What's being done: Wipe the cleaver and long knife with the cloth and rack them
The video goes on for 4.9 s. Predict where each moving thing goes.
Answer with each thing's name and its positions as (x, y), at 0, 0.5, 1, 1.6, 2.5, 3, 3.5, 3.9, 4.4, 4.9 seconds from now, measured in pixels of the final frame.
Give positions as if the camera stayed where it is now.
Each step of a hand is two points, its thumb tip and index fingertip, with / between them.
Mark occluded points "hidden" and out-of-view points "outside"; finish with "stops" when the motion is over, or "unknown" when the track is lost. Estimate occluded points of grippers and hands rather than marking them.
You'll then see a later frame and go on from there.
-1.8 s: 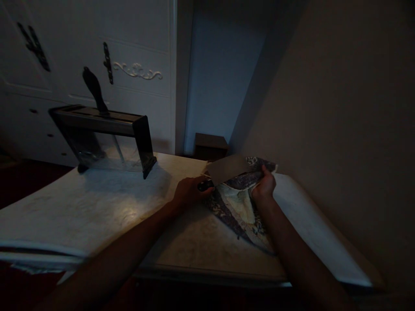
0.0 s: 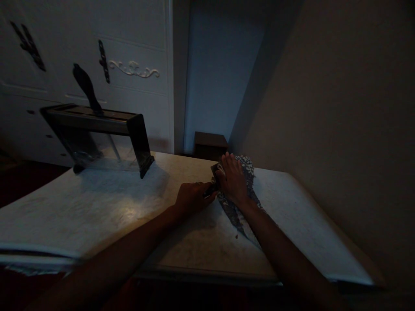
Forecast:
black-handled steel cleaver: (216, 179) (224, 178) (217, 161) (219, 156) (250, 160) (250, 154) (253, 151) (257, 148) (251, 162) (235, 173)
brown and cream patterned cloth: (239, 200) (241, 205) (241, 198) (227, 221) (224, 218) (221, 218) (223, 217) (223, 219) (223, 219) (215, 214)
left hand: (215, 193)/(210, 190) (214, 194)/(212, 191) (209, 181)/(204, 177) (211, 180)/(208, 174) (219, 186)/(214, 179) (217, 187)/(217, 191) (223, 193)/(220, 191) (218, 192)/(215, 180) (214, 184)/(214, 177) (197, 181)/(202, 173)
right hand: (218, 171)/(220, 156) (244, 162)/(240, 157) (260, 160)/(249, 163) (221, 170)/(211, 172) (236, 162)/(232, 169) (225, 164)/(223, 176) (230, 163)/(230, 179) (218, 172)/(216, 173) (219, 174)/(217, 169) (218, 181)/(214, 186)

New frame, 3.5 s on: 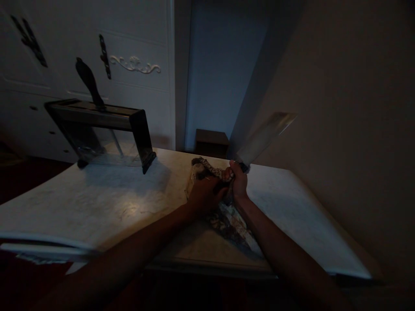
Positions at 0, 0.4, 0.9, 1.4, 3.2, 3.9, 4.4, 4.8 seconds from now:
black-handled steel cleaver: (254, 147) (258, 144) (252, 158) (235, 169) (44, 19) (73, 54) (96, 87) (115, 122)
brown and cream patterned cloth: (224, 212) (224, 214) (224, 214) (216, 209) (205, 188) (207, 187) (207, 189) (206, 192)
left hand: (224, 189)/(221, 186) (219, 187)/(216, 176) (215, 180)/(215, 173) (199, 177)/(203, 169) outside outside (93, 22)/(101, 23) (115, 72)/(119, 71)
right hand: (231, 159)/(231, 175) (219, 167)/(217, 169) (220, 169)/(218, 165) (219, 176)/(215, 181) (221, 168)/(213, 171) stops

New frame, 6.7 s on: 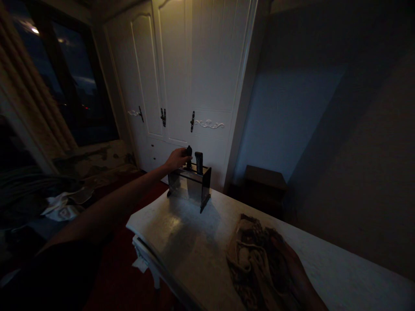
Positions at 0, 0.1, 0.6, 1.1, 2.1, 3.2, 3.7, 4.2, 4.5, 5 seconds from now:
brown and cream patterned cloth: (255, 262) (254, 262) (262, 277) (267, 283) (271, 280) (282, 274) (283, 275) (281, 275) (282, 276) (276, 277)
long thin black-handled honing steel: (189, 166) (189, 165) (182, 126) (239, 152) (289, 247) (267, 230) (270, 228) (294, 242) (296, 246) (298, 247)
left hand: (192, 159)/(190, 158) (192, 157)/(190, 156) (182, 111)/(178, 109) (228, 153)/(215, 146) (274, 241)/(266, 244) (250, 220)/(248, 218) (248, 218)/(246, 218) (262, 230)/(258, 232) (263, 233)/(261, 236) (261, 232)/(261, 231)
right hand: (272, 237)/(265, 232) (271, 237)/(265, 233) (272, 237)/(266, 234) (276, 235)/(269, 232) (307, 237)/(300, 236) (337, 251)/(335, 253) (351, 258)/(325, 239) (320, 241)/(299, 227) (309, 237)/(292, 224) (282, 236)/(274, 230)

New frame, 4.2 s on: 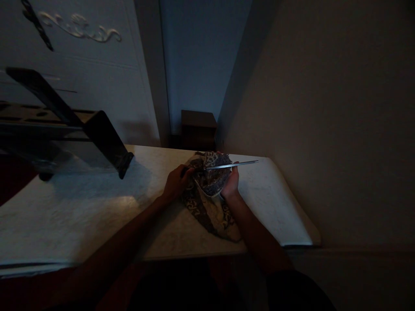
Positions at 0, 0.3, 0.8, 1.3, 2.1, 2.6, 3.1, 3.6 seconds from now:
brown and cream patterned cloth: (209, 194) (210, 194) (207, 197) (207, 197) (205, 199) (206, 201) stops
left hand: (192, 168)/(191, 171) (194, 170)/(194, 173) (192, 171)/(192, 170) (189, 169)/(187, 166) (188, 168)/(188, 162) (193, 176)/(190, 170) (187, 175)/(188, 171) (193, 175)/(195, 169)
right hand: (233, 158)/(220, 154) (227, 158)/(215, 153) (209, 166)/(202, 164) (205, 168)/(201, 167) (204, 174)/(205, 167) (205, 176)/(205, 166) (203, 175)/(203, 169) (205, 174)/(203, 170)

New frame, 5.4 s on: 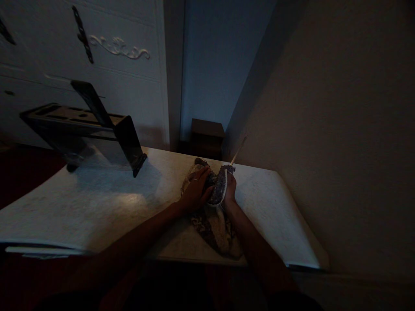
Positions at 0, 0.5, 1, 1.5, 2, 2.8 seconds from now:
long thin black-handled honing steel: (228, 168) (223, 165) (223, 164) (223, 164) (224, 167) (195, 159)
left hand: (212, 187)/(211, 169) (208, 188)/(210, 178) (208, 188)/(206, 173) (204, 189)/(208, 172) (202, 181)/(206, 172) (165, 155)/(170, 157)

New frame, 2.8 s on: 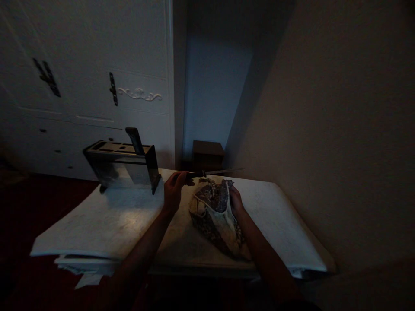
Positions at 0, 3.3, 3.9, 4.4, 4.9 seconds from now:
brown and cream patterned cloth: (215, 215) hidden (200, 215) (191, 218) (191, 219)
long thin black-handled honing steel: (206, 174) (81, 105) (92, 109) (101, 115) (110, 130)
left hand: (185, 172)/(187, 173) (60, 48)/(57, 72) (80, 60)/(77, 81) (95, 72)/(93, 91) (107, 95)/(103, 111)

